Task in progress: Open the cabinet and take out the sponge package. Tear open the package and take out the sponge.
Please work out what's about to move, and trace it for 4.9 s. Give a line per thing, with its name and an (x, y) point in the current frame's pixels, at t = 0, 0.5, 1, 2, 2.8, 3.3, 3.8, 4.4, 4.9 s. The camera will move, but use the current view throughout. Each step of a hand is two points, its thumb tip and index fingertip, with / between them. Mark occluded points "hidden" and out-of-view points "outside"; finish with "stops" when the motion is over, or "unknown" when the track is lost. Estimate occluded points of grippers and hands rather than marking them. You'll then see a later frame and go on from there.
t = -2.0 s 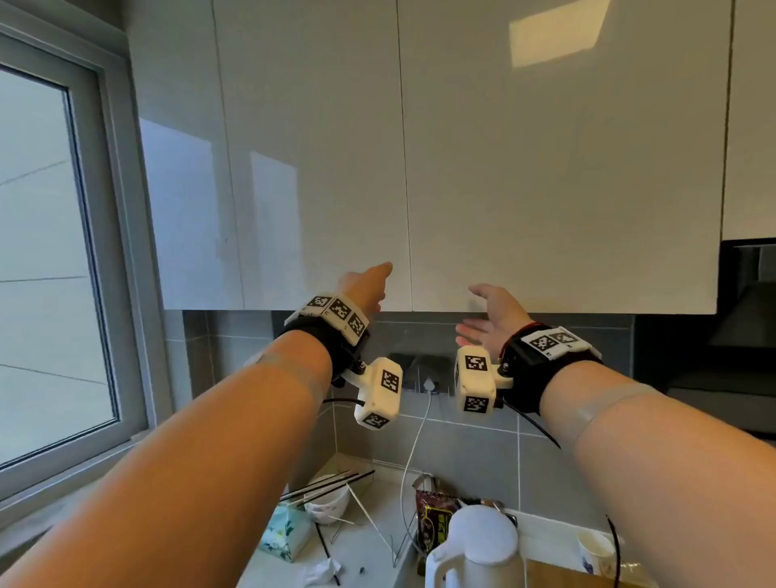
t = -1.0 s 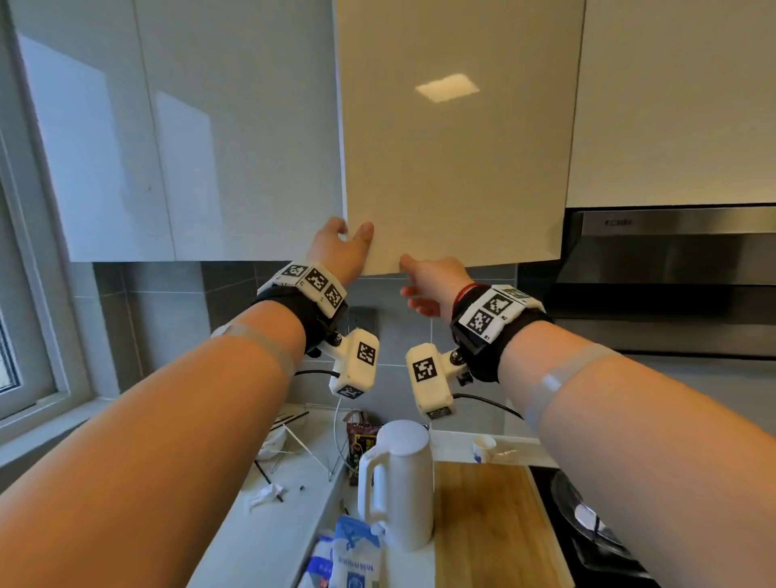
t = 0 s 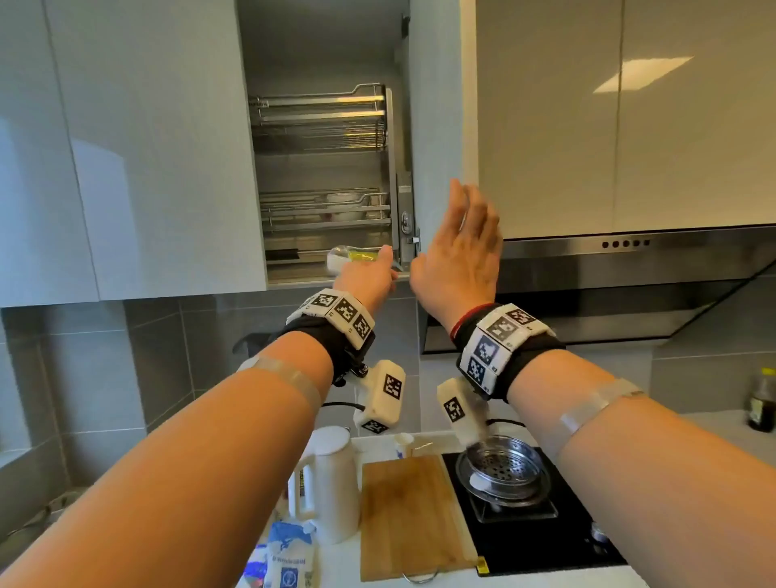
glossy cream cabinet door: (443, 121) (635, 153) (635, 153) (635, 153) (635, 153) hidden hidden hidden hidden
clear plastic zip bag: (359, 258) (359, 258) (443, 331) outside outside outside outside outside outside
green and yellow sponge: (363, 255) (363, 255) (458, 315) outside outside outside outside outside outside
green and yellow sponge: hidden (477, 316) (487, 341) outside outside (9, 569) outside outside outside
left hand: (386, 245)/(397, 281) (433, 316)/(425, 340) (437, 378)/(421, 359) outside outside outside outside outside outside
right hand: (425, 258)/(453, 189) (493, 339)/(499, 307) (490, 376)/(493, 309) outside outside/(45, 498) (21, 517)/(35, 537) outside outside outside

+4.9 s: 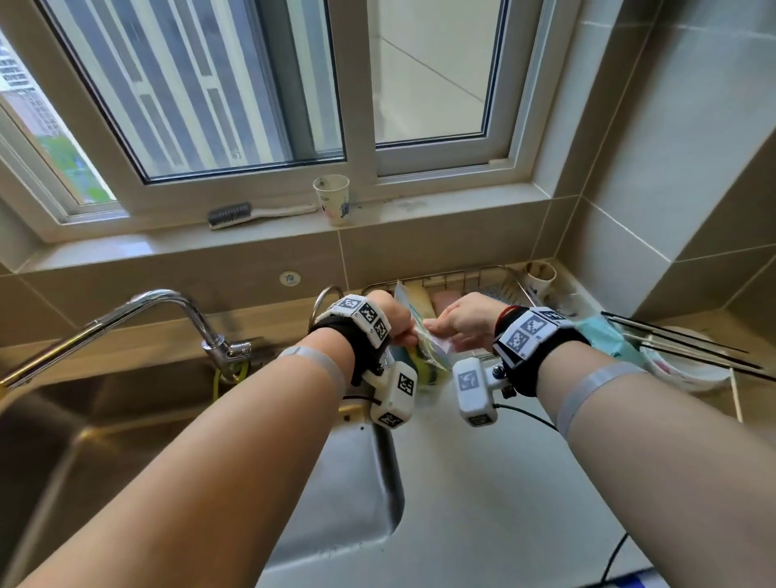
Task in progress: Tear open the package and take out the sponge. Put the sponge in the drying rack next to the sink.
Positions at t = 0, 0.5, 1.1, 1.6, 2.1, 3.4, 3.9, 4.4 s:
clear plastic zip bag: (421, 341) (429, 343) (364, 331) (345, 326) (368, 368) (513, 406) stops
green and yellow sponge: (427, 352) (405, 359) (370, 347) (371, 336) (398, 291) (413, 304) (419, 271) (405, 255)
green and yellow sponge: (433, 361) (419, 363) (383, 360) (379, 348) (406, 297) (457, 296) (463, 265) (448, 247)
left hand: (409, 321)/(410, 320) (389, 321)/(385, 338) (373, 313)/(371, 321) (383, 341)/(350, 323) (376, 374)/(349, 362) (415, 299)/(398, 306) (417, 270)/(401, 237) (377, 256)/(385, 221)
right hand: (422, 329)/(432, 337) (439, 324)/(436, 315) (369, 357)/(391, 352) (372, 334)/(378, 334) (396, 287)/(400, 282) (471, 280)/(470, 295) (472, 257)/(491, 245) (457, 244)/(477, 220)

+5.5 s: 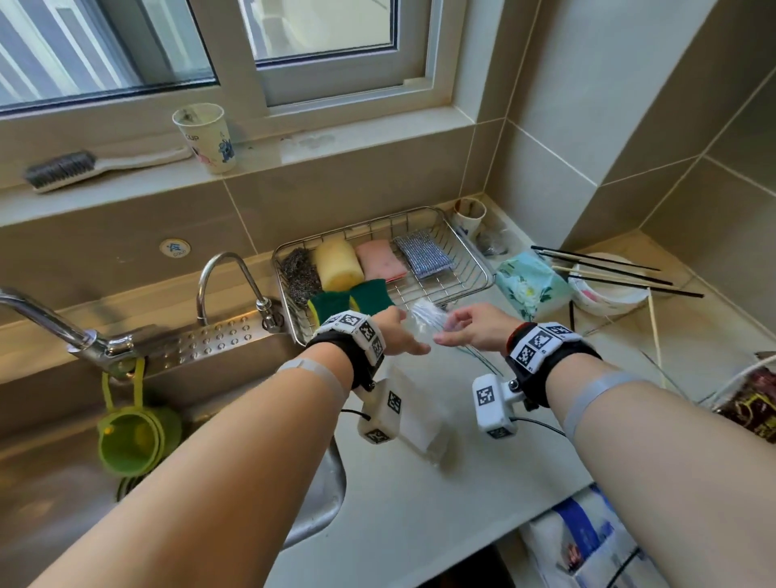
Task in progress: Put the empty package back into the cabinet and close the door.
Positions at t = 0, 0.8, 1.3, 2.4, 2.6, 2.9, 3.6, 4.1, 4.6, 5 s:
clear plastic zip bag: (427, 382) (463, 378) (405, 460) outside outside outside hidden hidden hidden hidden
left hand: (429, 347)/(401, 315) (458, 312)/(453, 320) (462, 355)/(454, 362) (702, 462)/(667, 467) (764, 496)/(736, 488) outside/(765, 467) outside unknown
right hand: (432, 342)/(445, 336) (464, 318)/(465, 319) (453, 365)/(459, 377) (702, 531)/(725, 544) outside outside unknown

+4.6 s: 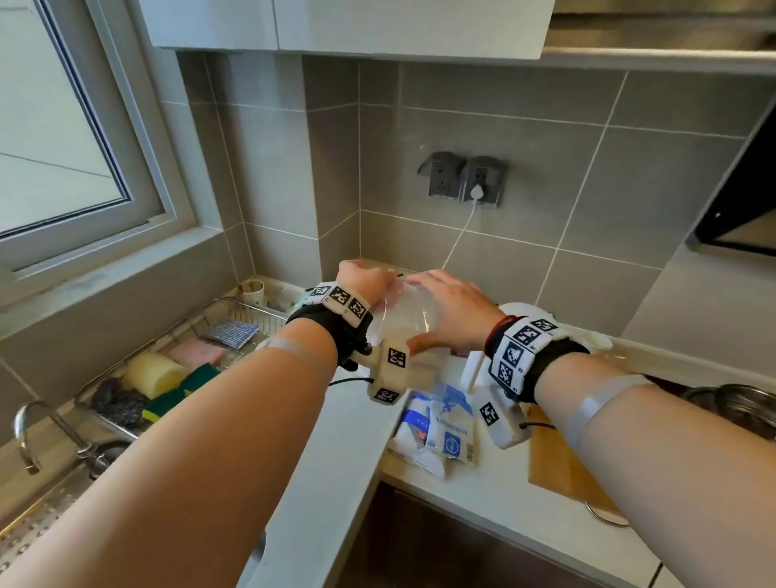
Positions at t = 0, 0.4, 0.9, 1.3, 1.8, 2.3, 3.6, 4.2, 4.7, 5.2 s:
glossy cream cabinet door: hidden hidden outside outside outside outside outside (376, 175) (337, 152) (404, 154)
clear plastic zip bag: (406, 323) (442, 309) (449, 306) (528, 365) outside hidden (237, 310) (237, 310) hidden hidden
left hand: (392, 275)/(367, 267) (448, 329)/(430, 267) (452, 319)/(432, 316) (506, 347)/(465, 307) outside/(694, 348) outside (399, 255)/(385, 289) (405, 231)/(369, 227) (297, 255)/(285, 248) (289, 288)/(276, 257)
right hand: (399, 350)/(405, 284) (446, 317)/(457, 306) (444, 337)/(466, 280) (519, 402)/(538, 335) outside outside (407, 355)/(406, 346) (422, 280)/(406, 267) (322, 291)/(315, 265) (327, 307)/(341, 241)

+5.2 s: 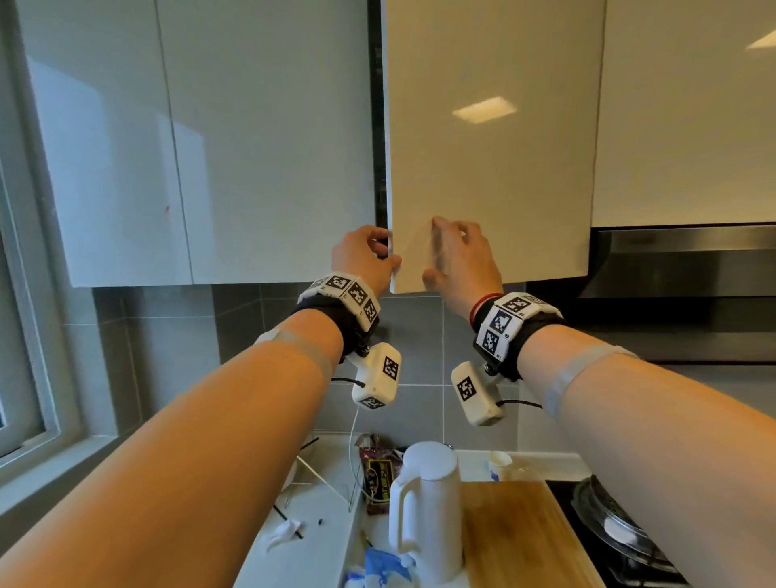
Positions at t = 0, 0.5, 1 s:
glossy cream cabinet door: (491, 143) (517, 137) (497, 137)
left hand: (397, 257)/(388, 234) (384, 255)/(371, 238) (364, 250)/(350, 245)
right hand: (426, 273)/(439, 220) (445, 276)/(434, 229) (417, 262)/(415, 232)

